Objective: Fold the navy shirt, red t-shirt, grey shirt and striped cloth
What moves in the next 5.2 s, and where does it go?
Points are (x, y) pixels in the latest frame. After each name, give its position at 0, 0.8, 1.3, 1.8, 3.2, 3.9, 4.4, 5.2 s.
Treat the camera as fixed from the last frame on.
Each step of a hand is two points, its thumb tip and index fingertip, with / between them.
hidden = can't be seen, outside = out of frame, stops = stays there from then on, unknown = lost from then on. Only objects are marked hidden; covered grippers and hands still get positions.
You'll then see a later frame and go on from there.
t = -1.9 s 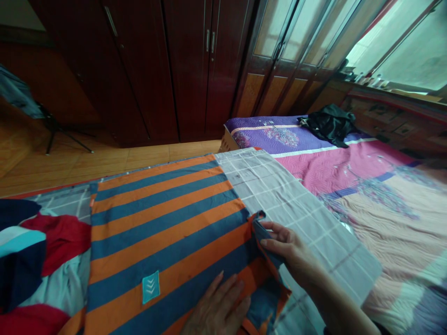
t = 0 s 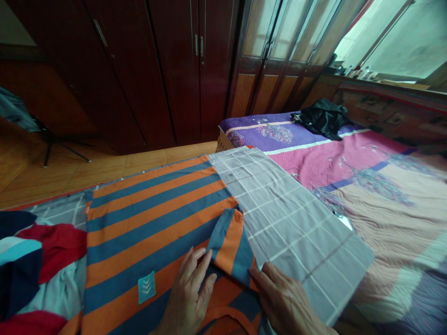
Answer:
orange and blue striped t-shirt: (162, 244) (164, 244) (164, 245) (171, 250) (183, 237) (184, 241) (190, 234) (186, 232)
left hand: (211, 275)/(213, 252) (228, 304)/(234, 272) (227, 303)/(233, 270) (230, 307)/(229, 269) outside (144, 293)/(139, 273) (96, 287)/(106, 281) (112, 285)/(106, 295)
right hand: (265, 290)/(250, 282) (240, 220)/(236, 213) (231, 252)/(226, 224) (225, 258)/(219, 230) outside outside unknown

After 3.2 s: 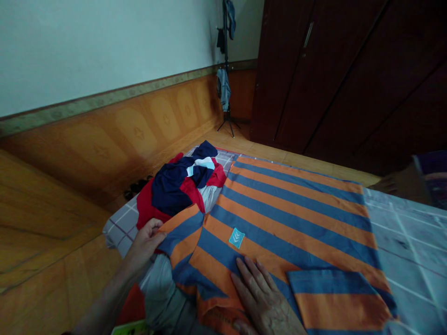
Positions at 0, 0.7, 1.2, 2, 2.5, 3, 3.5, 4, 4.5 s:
orange and blue striped t-shirt: (283, 242) (294, 248) (291, 247) (289, 241) (289, 239) (289, 240) (287, 238) (285, 239) (280, 259)
left hand: (171, 231)/(166, 229) (248, 245)/(248, 229) (223, 211)/(226, 213) (225, 217)/(220, 219) (224, 218)/(220, 216) (224, 216)/(221, 216) (246, 252)/(252, 230) (247, 263)/(253, 225) (238, 323)/(256, 273)

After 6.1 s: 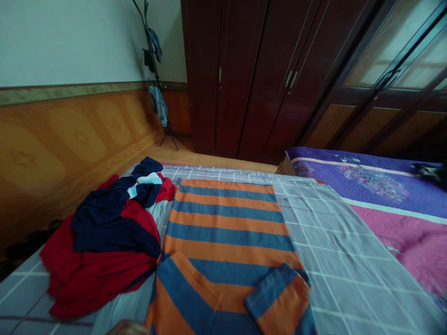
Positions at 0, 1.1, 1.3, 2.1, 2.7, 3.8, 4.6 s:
orange and blue striped t-shirt: hidden (226, 221) (226, 217) (229, 213) (228, 214) (228, 215) (233, 215)

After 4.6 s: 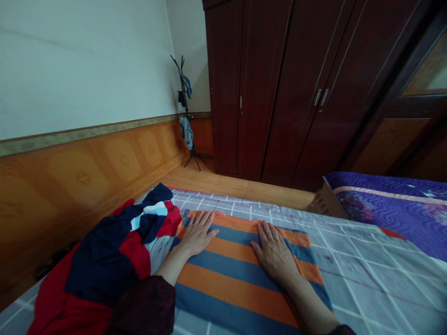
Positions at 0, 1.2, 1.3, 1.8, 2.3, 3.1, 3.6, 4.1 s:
orange and blue striped t-shirt: (244, 270) (238, 266) (239, 264) (238, 265) (237, 260) (239, 266) (242, 271) (249, 275)
left hand: (216, 231)/(213, 214) (220, 249)/(224, 230) (219, 246)/(222, 229) (219, 246)/(220, 227) (218, 245)/(219, 226) (212, 239)/(211, 221) (208, 238)/(207, 220) (203, 240)/(203, 219)
right hand: (253, 243)/(259, 226) (204, 245)/(213, 229) (211, 250)/(219, 232) (251, 270)/(253, 251) (261, 281)/(265, 255) (285, 280)/(285, 259) (328, 311)/(333, 303) (314, 297)/(336, 319)

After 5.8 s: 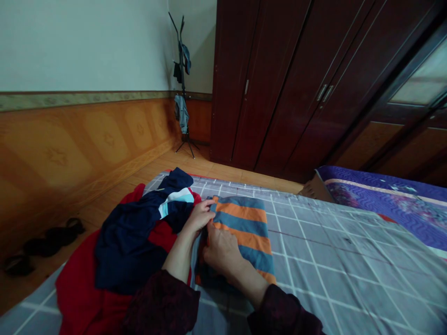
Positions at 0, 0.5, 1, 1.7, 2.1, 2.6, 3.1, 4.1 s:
left hand: (216, 215)/(218, 201) (210, 211)/(214, 199) (209, 203)/(212, 192) (231, 222)/(227, 205) (232, 220)/(227, 203) (247, 226)/(241, 209) (260, 215)/(258, 204) (236, 289)/(234, 244)
right hand: (210, 245)/(209, 226) (208, 249)/(205, 237) (210, 278)/(202, 252) (235, 236)/(238, 215) (237, 238)/(243, 217) (239, 246)/(247, 218) (239, 247)/(249, 217) (237, 248)/(244, 221)

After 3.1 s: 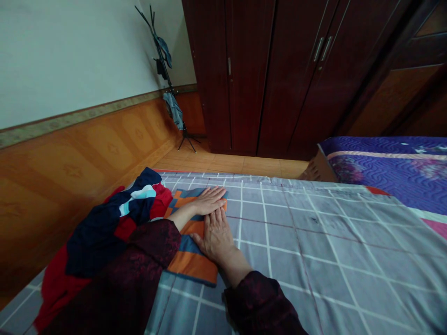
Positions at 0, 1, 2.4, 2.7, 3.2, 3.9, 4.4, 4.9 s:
orange and blue striped t-shirt: (196, 233) (193, 231) (185, 222) (185, 221) (183, 220) (180, 221) (185, 226) (184, 229)
left hand: (223, 202)/(226, 191) (179, 271)/(186, 232) (158, 259)/(170, 240) (154, 253)/(160, 242) (148, 244)/(145, 250) (141, 250)/(145, 246) (147, 261)/(149, 261) (138, 272)/(137, 279)
right hand: (190, 234)/(206, 206) (189, 235)/(204, 210) (205, 246)/(207, 251) (209, 244)/(209, 249) (205, 246)/(205, 254) (208, 248)/(208, 251) (215, 247)/(216, 249) (218, 250)/(218, 252)

